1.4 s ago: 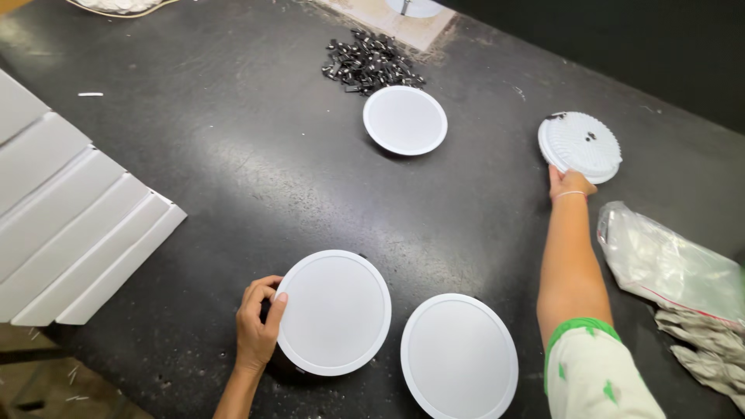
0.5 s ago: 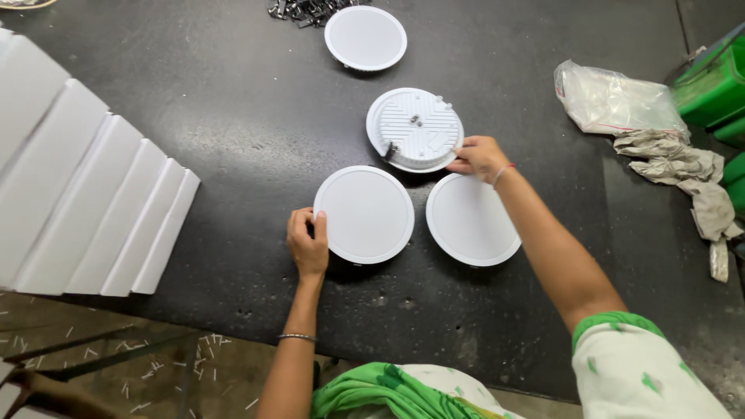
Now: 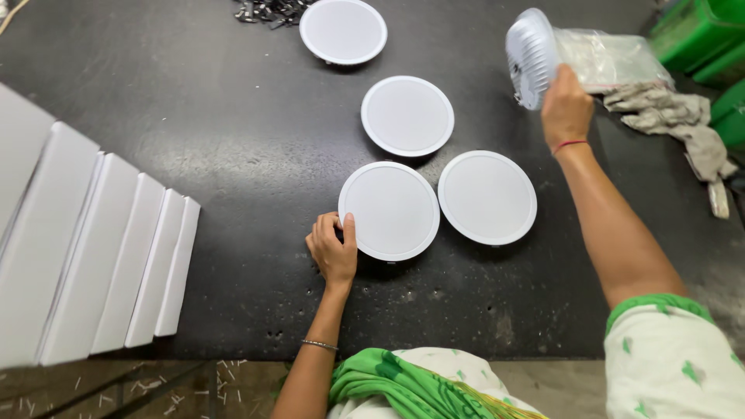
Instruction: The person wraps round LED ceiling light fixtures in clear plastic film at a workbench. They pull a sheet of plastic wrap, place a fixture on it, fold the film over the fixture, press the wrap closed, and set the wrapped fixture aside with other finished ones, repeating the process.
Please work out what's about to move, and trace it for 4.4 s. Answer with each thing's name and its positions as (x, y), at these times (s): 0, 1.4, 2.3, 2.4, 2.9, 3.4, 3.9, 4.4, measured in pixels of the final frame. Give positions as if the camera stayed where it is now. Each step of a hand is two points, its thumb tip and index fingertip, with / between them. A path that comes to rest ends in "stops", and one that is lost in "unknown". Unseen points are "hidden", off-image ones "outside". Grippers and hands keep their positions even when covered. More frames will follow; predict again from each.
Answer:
round white LED light fixture: (532, 58) (496, 117) stops
white woven sack: hidden (694, 412) outside outside outside outside outside outside
left hand: (349, 217)/(341, 227) (352, 267)/(339, 252) (579, 413)/(593, 401) (584, 410)/(610, 406) outside outside (675, 406)/(703, 392) (630, 418)/(641, 402)
right hand: (552, 79)/(555, 68) (620, 301)/(616, 296) outside outside outside outside (665, 408)/(669, 405) outside

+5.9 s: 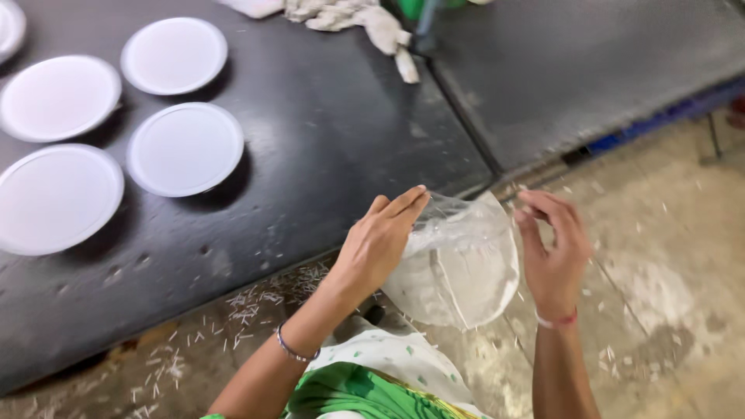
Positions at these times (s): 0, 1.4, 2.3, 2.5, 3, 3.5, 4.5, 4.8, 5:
round white LED light fixture: (56, 198) (56, 198) (56, 198) (57, 194) (134, 170) (117, 237) (81, 231) (63, 223) (48, 222)
clear plastic bag: (456, 221) (65, 303) (41, 312) (19, 320) outside (1, 260) (18, 224) (52, 222) (35, 225)
left hand: (395, 235)/(424, 193) outside (135, 284)/(61, 271) (135, 295)/(82, 272) (41, 250)/(24, 236) (113, 229)/(105, 213) (107, 221)/(93, 202) (107, 227)/(98, 202) (89, 274)/(34, 221)
right hand: (520, 214)/(525, 200) (121, 338)/(77, 274) (131, 233)/(118, 223) (110, 224)/(84, 214) (172, 121)/(168, 127) (179, 233)/(170, 216) (148, 246)/(144, 233) (139, 214)/(129, 222) (119, 222)/(113, 226)

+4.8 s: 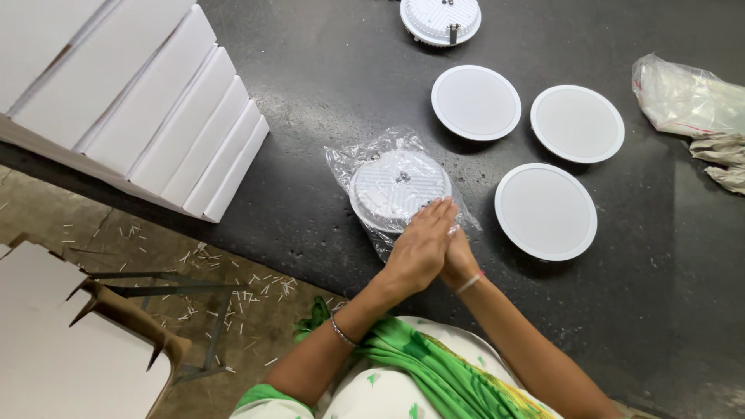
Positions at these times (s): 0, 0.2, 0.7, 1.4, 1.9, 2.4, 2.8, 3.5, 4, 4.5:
round white LED light fixture: (399, 191) (390, 182) (393, 179) (444, 273) (445, 280) (450, 285) (440, 280) (454, 292) (445, 291) (454, 294)
clear plastic bag: (396, 186) (388, 182) (393, 188) (443, 244) (445, 260) (449, 263) (445, 261) (458, 269) (443, 279) (453, 290)
left hand: (448, 234)/(451, 206) (413, 260)/(410, 191) (396, 225)/(414, 214) (409, 204)/(419, 215) (447, 228)/(451, 211) (466, 262)/(455, 204) (446, 258)/(450, 214) (476, 250)/(459, 218) (447, 237)/(455, 225) (434, 258)/(460, 242)
right hand: (442, 219)/(424, 215) (422, 213)/(409, 207) (412, 226)/(409, 212) (475, 230)/(457, 231) (459, 250)/(451, 236) (456, 247)/(455, 245) (462, 241)/(452, 242) (456, 240)/(451, 236) (462, 236)/(458, 248) (464, 245)/(457, 246)

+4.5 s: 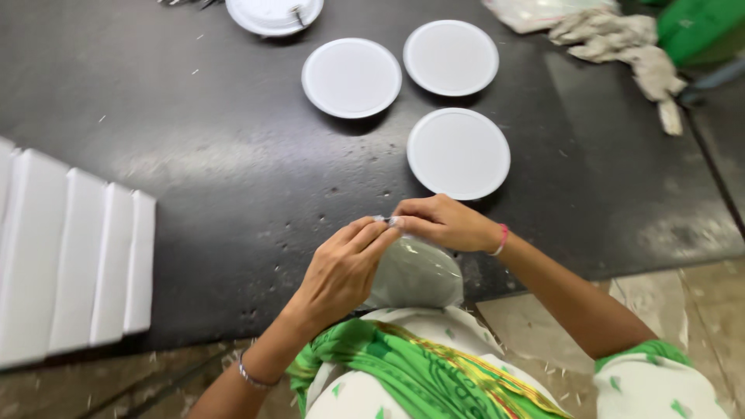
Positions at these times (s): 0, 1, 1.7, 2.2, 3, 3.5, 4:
round white LED light fixture: (412, 272) (590, 161) (588, 121) stops
white woven sack: (570, 320) (570, 320) (562, 326) (579, 381) (673, 335) (677, 308) (677, 308)
clear plastic bag: (412, 265) (585, 159) (583, 120) stops
clear plastic bag: hidden hidden hidden hidden (662, 342) outside (427, 199)
left hand: (377, 253)/(393, 226) (525, 247)/(518, 215) (621, 329)/(615, 313) (606, 356)/(638, 345) (689, 325)/(697, 281) (669, 253)/(619, 199) (363, 221)/(353, 200)
right hand: (400, 223)/(395, 225) (630, 204)/(623, 192) (579, 366)/(564, 372) (617, 388)/(614, 386) (674, 339)/(676, 325) outside (529, 245)/(541, 232)

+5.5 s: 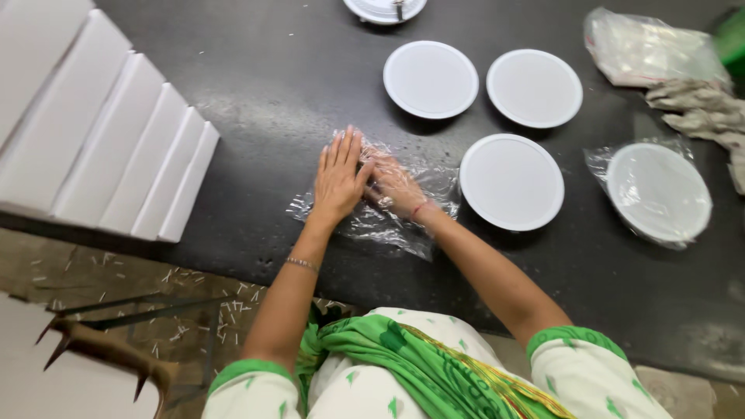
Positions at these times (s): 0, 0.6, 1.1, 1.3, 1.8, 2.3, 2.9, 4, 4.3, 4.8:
round white LED light fixture: (511, 182) (511, 182) (548, 159) (523, 208) (484, 234) (454, 214) (449, 200) (498, 287) (510, 295) (500, 294)
clear plastic bag: (372, 200) (363, 191) (364, 179) (376, 180) (394, 185) (454, 209) (453, 202) (497, 260) (509, 275) (496, 276)
left hand: (370, 166)/(358, 138) (445, 226)/(411, 177) (417, 190)/(416, 170) (445, 182)/(438, 169) (493, 222)/(487, 195) (528, 261)/(533, 231) (473, 250)/(494, 237) (510, 227)/(508, 215) (541, 238)/(528, 216) (508, 244)/(521, 230)
right hand: (363, 190)/(366, 155) (495, 244)/(504, 215) (583, 177)/(580, 173) (598, 204)/(585, 203) (542, 243)/(528, 243) (516, 225)/(499, 222) (492, 227)/(484, 217) (517, 251)/(501, 239) (510, 237)/(497, 236) (512, 237)/(506, 239)

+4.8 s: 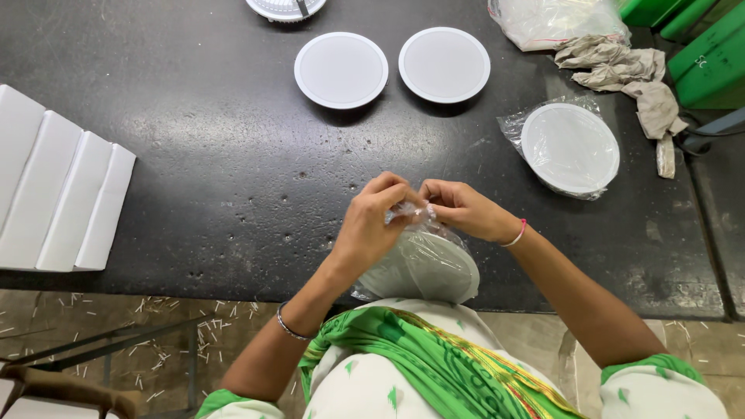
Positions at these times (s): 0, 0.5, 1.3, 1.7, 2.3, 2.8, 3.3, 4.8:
round white LED light fixture: (421, 267) (426, 264) (574, 144) (568, 146) stops
white woven sack: (582, 361) (582, 361) (582, 361) (582, 361) (554, 388) outside outside (561, 346)
clear plastic bag: (419, 250) (428, 255) (572, 140) stops
left hand: (410, 217)/(417, 201) (403, 231)/(420, 213) (383, 243)/(386, 218) (517, 334)/(524, 316) (536, 378)/(544, 363) outside (637, 372)/(680, 341) (310, 155)/(316, 158)
right hand: (424, 210)/(420, 213) (429, 223)/(428, 219) (551, 177)/(554, 164) (673, 273)/(677, 269) outside outside (600, 405)/(596, 389) (437, 143)/(434, 145)

